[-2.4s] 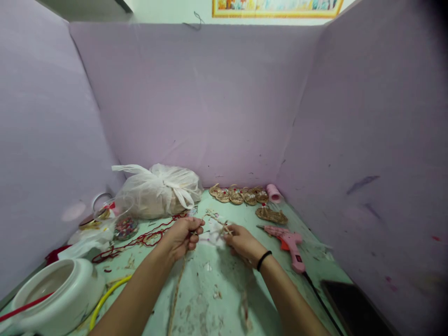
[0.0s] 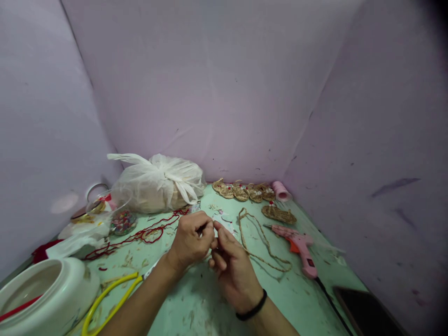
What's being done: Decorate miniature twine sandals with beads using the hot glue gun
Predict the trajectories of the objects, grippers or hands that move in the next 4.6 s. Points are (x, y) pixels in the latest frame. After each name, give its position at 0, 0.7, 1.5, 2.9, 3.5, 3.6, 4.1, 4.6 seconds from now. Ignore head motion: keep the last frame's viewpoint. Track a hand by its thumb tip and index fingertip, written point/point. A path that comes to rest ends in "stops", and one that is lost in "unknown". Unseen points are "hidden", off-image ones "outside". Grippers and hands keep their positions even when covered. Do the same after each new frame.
frayed jute twine piece: (213, 241) (174, 283) (188, 252) (222, 251) (213, 188) (216, 187) (226, 204) (236, 218)
left hand: (211, 225)/(210, 238) (195, 217)/(202, 211) (208, 235)/(206, 239) (210, 223)/(215, 215) (202, 206)/(203, 212) (204, 207)/(205, 213) (213, 218)/(214, 228) (223, 229)/(225, 241)
right hand: (220, 229)/(214, 224) (206, 261)/(202, 262) (228, 228)/(229, 231) (217, 232)/(218, 246) (267, 202)/(265, 203) (265, 202)/(265, 204) (254, 207)/(252, 207) (224, 224)/(225, 226)

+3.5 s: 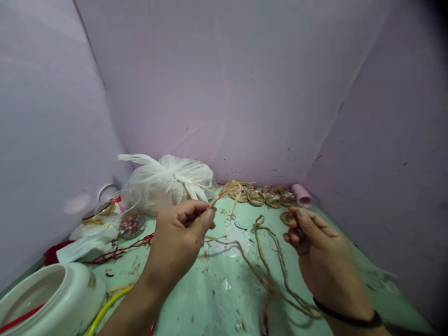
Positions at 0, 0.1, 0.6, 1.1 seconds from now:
frayed jute twine piece: (228, 191) (232, 190) (242, 210) (254, 227)
left hand: (215, 214)/(216, 220) (218, 215)/(219, 222) (228, 227)/(229, 239) (239, 240)/(241, 254)
right hand: (295, 210)/(291, 211) (293, 211)/(290, 212) (277, 215)/(274, 215) (241, 235)/(241, 236)

